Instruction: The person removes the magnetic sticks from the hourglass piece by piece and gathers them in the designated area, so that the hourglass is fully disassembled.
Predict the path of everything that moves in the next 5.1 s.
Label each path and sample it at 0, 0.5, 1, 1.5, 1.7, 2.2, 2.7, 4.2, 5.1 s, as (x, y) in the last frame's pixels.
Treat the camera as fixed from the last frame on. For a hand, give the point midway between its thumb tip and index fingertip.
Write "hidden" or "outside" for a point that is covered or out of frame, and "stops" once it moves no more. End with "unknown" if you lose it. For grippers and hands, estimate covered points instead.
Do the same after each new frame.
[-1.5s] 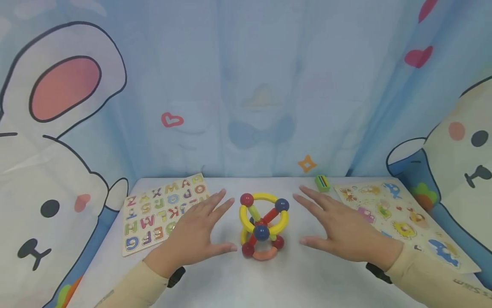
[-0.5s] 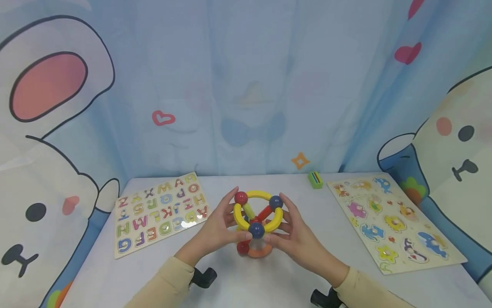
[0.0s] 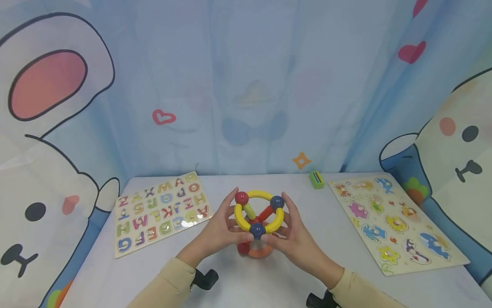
curved yellow magnetic stick: (241, 220) (240, 220) (240, 220) (241, 221) (243, 224) (249, 231) (250, 232) (255, 236) (254, 237)
red magnetic ball: (242, 198) (240, 199) (239, 199) (239, 200) (237, 202) (238, 210) stops
left hand: (260, 207) (259, 208) (259, 209) (259, 210) (259, 211) (261, 216) (255, 217) (279, 233) (278, 233)
right hand: (284, 211) (282, 209) (283, 211) (282, 210) (283, 209) (285, 209) (293, 210) (283, 232) (284, 231)

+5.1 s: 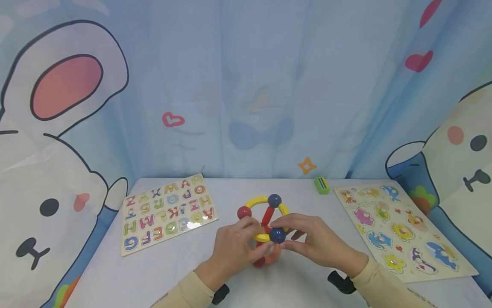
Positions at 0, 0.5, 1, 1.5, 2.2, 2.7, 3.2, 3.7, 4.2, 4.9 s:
curved yellow magnetic stick: (260, 238) (258, 239) (255, 243) (228, 258) (203, 261) (198, 259) stops
left hand: (283, 236) (282, 236) (279, 242) (254, 254) (231, 254) (223, 255) (240, 232) (268, 221) (269, 225) (270, 224)
right hand: (288, 234) (287, 234) (289, 234) (287, 235) (288, 234) (287, 235) (287, 232) (297, 220) (287, 224) (291, 219)

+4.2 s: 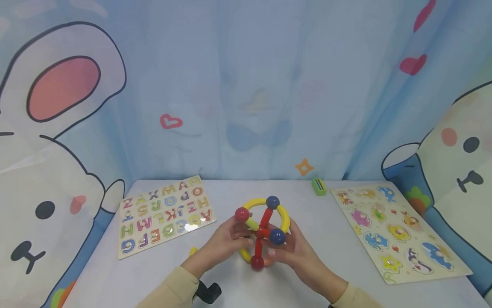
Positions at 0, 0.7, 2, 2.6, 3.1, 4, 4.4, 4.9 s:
red magnetic ball: (242, 215) (245, 221) (256, 233) (259, 232) stops
curved yellow magnetic stick: (255, 202) (250, 204) (245, 218) (245, 219) (245, 223) stops
left hand: (267, 226) (268, 226) (261, 218) (262, 216) (263, 222) (268, 227) stops
right hand: (285, 225) (289, 221) (291, 212) (290, 211) (287, 208) (273, 232) (269, 235) (270, 235)

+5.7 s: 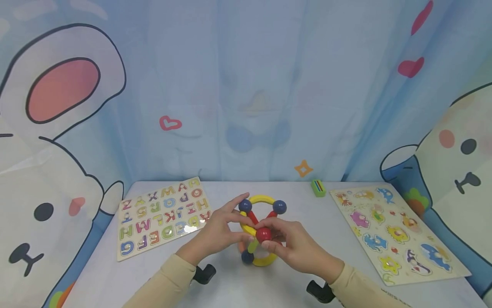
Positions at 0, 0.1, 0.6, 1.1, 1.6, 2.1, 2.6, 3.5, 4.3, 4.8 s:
red magnetic ball: (264, 235) (264, 235) (273, 230) (308, 227) stops
left hand: (269, 230) (269, 230) (268, 231) (268, 231) (267, 231) (267, 231) (267, 231) (266, 227) (265, 222) (263, 222)
right hand: (270, 234) (271, 233) (279, 228) (313, 226) (316, 225) (317, 225) (318, 220) (284, 203) stops

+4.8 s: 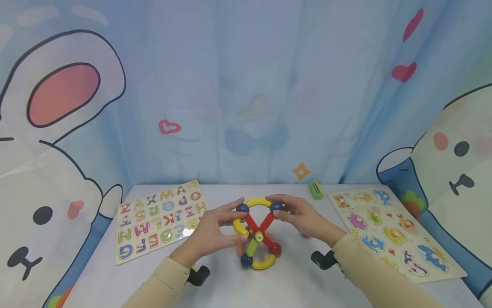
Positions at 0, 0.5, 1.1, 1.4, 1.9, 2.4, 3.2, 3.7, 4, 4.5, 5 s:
magnetic stick-and-ball hourglass: (259, 233) (259, 233) (259, 233) (259, 233) (259, 233) (259, 233) (259, 233) (259, 236) (257, 239) (255, 240) (251, 239)
curved yellow magnetic stick: (238, 227) (223, 232) (201, 259) (208, 270) (211, 272) (206, 273) (195, 274) stops
left hand: (262, 223) (246, 229) (225, 254) (223, 258) (227, 267) (226, 270) (255, 211) (267, 209) (265, 213) (261, 216) (254, 214)
right hand: (281, 205) (282, 206) (282, 206) (282, 205) (282, 206) (283, 206) (282, 205) (288, 215) (283, 229) (277, 233) (273, 231)

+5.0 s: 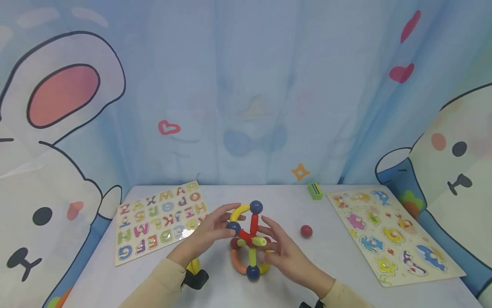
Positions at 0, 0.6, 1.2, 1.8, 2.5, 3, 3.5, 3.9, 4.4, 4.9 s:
right hand: (272, 231) (274, 231) (273, 231) (275, 227) (274, 227) (274, 227) (293, 222) (256, 242) stops

